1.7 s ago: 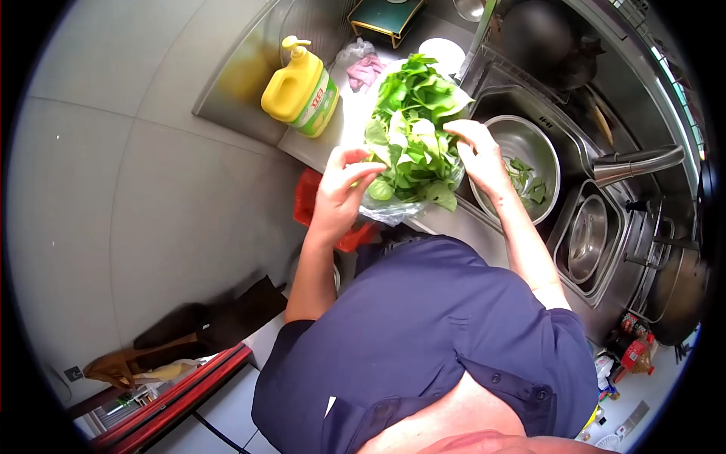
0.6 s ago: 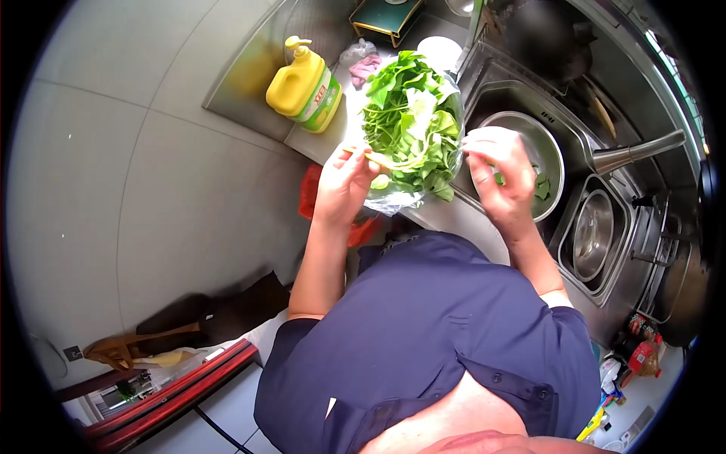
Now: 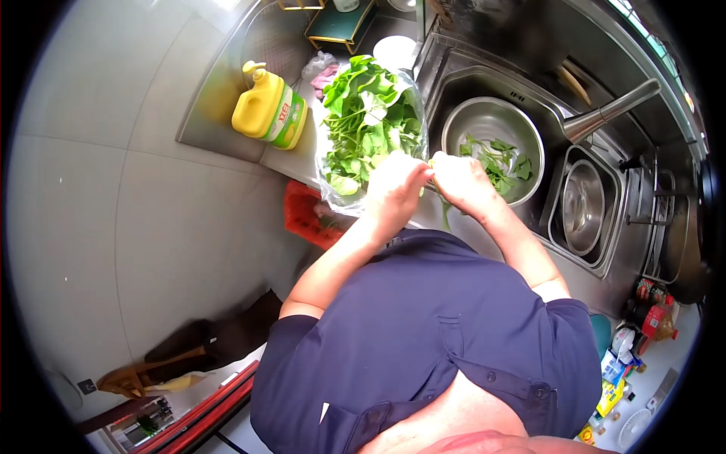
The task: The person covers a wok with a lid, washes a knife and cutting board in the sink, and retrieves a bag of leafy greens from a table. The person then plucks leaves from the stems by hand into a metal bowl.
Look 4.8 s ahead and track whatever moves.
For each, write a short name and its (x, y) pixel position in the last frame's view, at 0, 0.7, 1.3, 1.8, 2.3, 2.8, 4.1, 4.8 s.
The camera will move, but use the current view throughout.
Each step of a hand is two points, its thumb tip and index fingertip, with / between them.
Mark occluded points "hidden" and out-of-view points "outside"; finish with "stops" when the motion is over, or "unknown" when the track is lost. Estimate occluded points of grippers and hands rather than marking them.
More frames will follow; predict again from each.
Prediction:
leafy green sprig: (431, 179) (406, 175) (367, 159) hidden hidden hidden hidden hidden
leafy green sprig: hidden hidden hidden (368, 119) (320, 124) (363, 135) (355, 157) (354, 145)
left hand: (422, 169)/(424, 166) (401, 135)/(398, 147) (359, 147)/(362, 156) (320, 206)/(314, 209) (325, 139)/(320, 131) (342, 151)/(342, 154) (325, 166)/(332, 165) (321, 146)/(327, 144)
right hand: (435, 173)/(441, 174) (454, 154)/(458, 156) (446, 151)/(445, 153) (393, 133)/(388, 124) (338, 136)/(335, 133) (391, 137)/(387, 133) (483, 108)/(479, 117) (380, 128)/(377, 130)

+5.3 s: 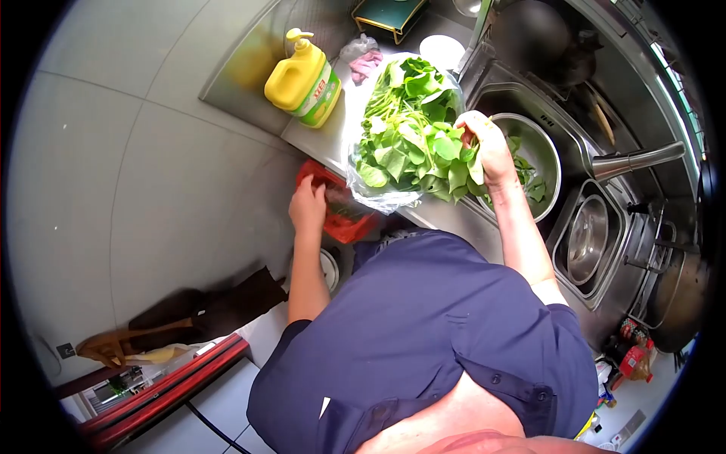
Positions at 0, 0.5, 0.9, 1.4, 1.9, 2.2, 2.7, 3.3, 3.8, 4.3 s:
leafy green sprig: hidden (429, 144) (429, 148) (417, 163) (423, 163) (430, 165) (369, 167) (385, 198) hidden hidden
leafy green sprig: hidden hidden hidden hidden hidden hidden hidden hidden (389, 111) (419, 142)
left hand: (323, 185)/(318, 181) (416, 153)/(418, 145) (409, 148)/(414, 150) (396, 150)/(398, 154) (398, 142)/(399, 146) (411, 158)/(412, 162) (344, 159)/(352, 162) (370, 199)/(369, 200) (328, 192)/(324, 184) (387, 120)/(390, 109)
right hand: (469, 119)/(459, 126) (539, 132)/(529, 133) (502, 156)/(499, 141) (429, 168)/(428, 169) (441, 158)/(428, 157) (442, 165)/(438, 161) (529, 161)/(526, 153) (463, 170)/(464, 165) (401, 121)/(400, 114) (431, 123)/(423, 122)

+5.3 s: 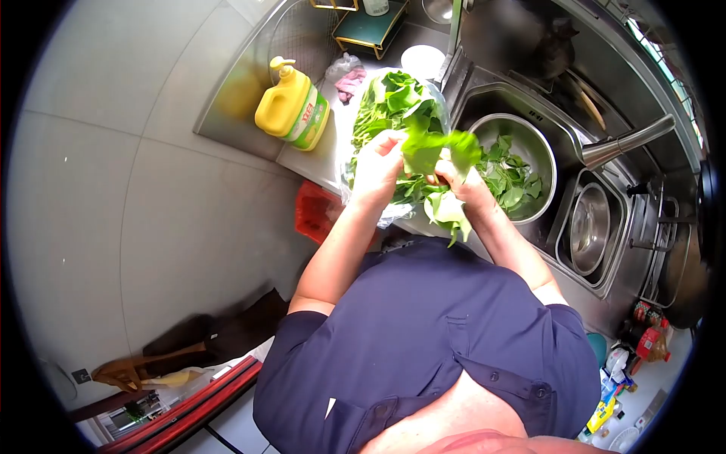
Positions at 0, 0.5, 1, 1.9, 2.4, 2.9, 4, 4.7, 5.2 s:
leafy green sprig: (424, 153) (388, 171) (392, 189) (442, 196) (331, 194) hidden hidden hidden hidden
single green leaf: hidden hidden hidden hidden (488, 203) (518, 182) (465, 204) (454, 204) hidden
left hand: (406, 138)/(408, 140) (369, 151)/(373, 151) (371, 175)/(374, 179) (438, 196)/(429, 200) (318, 186)/(321, 190) (330, 215)/(325, 213) (457, 188)/(454, 201) (442, 191)/(440, 204) (375, 156)/(370, 149)
right hand: (432, 168)/(422, 169) (495, 159)/(489, 161) (522, 161)/(513, 164) (457, 204)/(456, 194) (494, 157)/(487, 160) (530, 166)/(523, 162) (476, 190)/(466, 189) (467, 191)/(455, 188) (509, 170)/(514, 158)

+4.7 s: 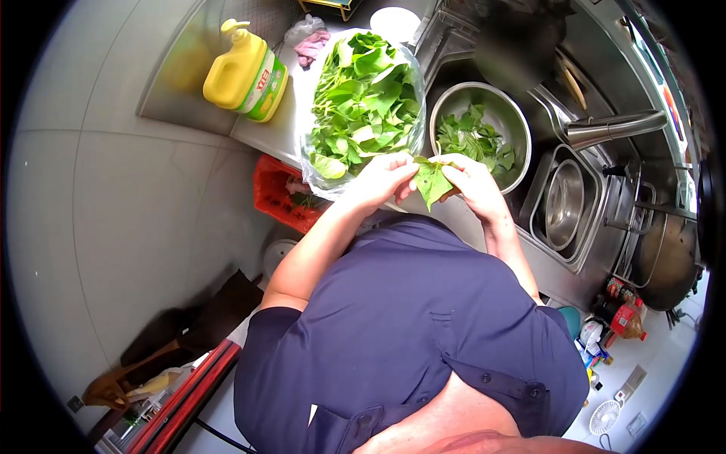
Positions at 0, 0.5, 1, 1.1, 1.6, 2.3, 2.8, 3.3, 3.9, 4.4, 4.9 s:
leafy green sprig: hidden hidden hidden hidden (348, 91) (342, 41) (404, 162) (414, 160) (418, 161) (432, 145) (447, 146)
left hand: (417, 166)/(415, 181) (340, 127)/(334, 118) (375, 157)/(377, 150) (359, 147)/(359, 138) (342, 109)/(333, 103) (310, 121)/(311, 117) (382, 157)/(372, 154) (395, 150)/(383, 159) (406, 155)/(396, 162) (401, 142)/(404, 153) (427, 158)/(424, 166)
right hand: (446, 168)/(432, 163) (488, 144)/(494, 132) (395, 154)/(391, 141) (391, 158)/(386, 151) (410, 157)/(409, 141) (463, 134)/(465, 121) (423, 155)/(419, 146) (440, 169)/(431, 170) (442, 175)/(438, 166) (465, 155)/(460, 148) (463, 147)/(460, 144)

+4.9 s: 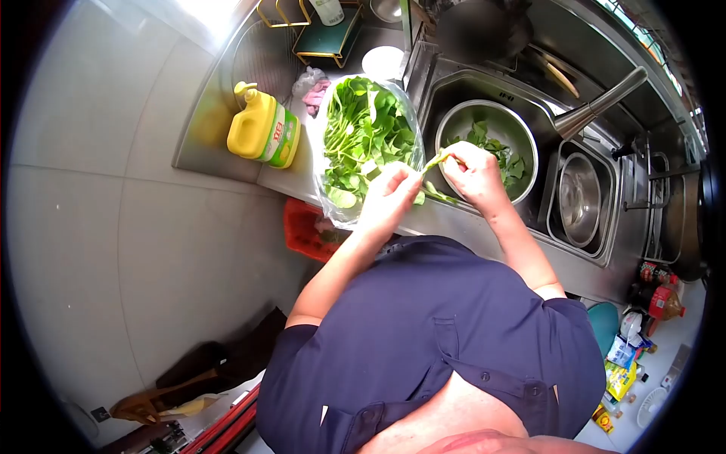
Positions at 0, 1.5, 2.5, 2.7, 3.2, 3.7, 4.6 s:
leafy green sprig: (432, 162) (287, 214) hidden hidden hidden hidden hidden
long leafy green sprig: hidden (334, 140) (351, 120) (330, 122) (296, 170) (376, 148) (411, 168)
left hand: (415, 176)/(415, 184) (295, 230)/(293, 230) (309, 111)/(310, 112) (274, 100)/(278, 100) (203, 151)/(208, 148) (344, 120)/(348, 115) (398, 142)/(395, 138)
right hand: (447, 160)/(446, 158) (340, 145)/(343, 140) (373, 178)/(368, 172) (384, 180)/(377, 170) (449, 93)/(444, 89) (395, 164)/(393, 160) (420, 170)/(416, 164)

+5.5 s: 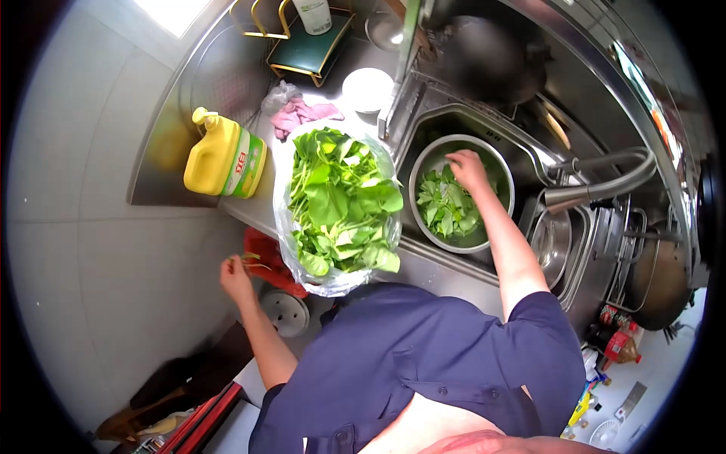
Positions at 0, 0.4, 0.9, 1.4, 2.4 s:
leafy green sprig: hidden hidden (466, 212) (451, 253) (434, 262)
left hand: (235, 255)/(238, 257) (260, 257)/(251, 250) (424, 249)/(425, 217) (408, 263)/(408, 253) (403, 284)/(411, 286)
right hand: (451, 166)/(447, 157) (424, 141)/(424, 140) (519, 241)/(502, 212) (505, 259)/(505, 252) (454, 253)/(452, 246)

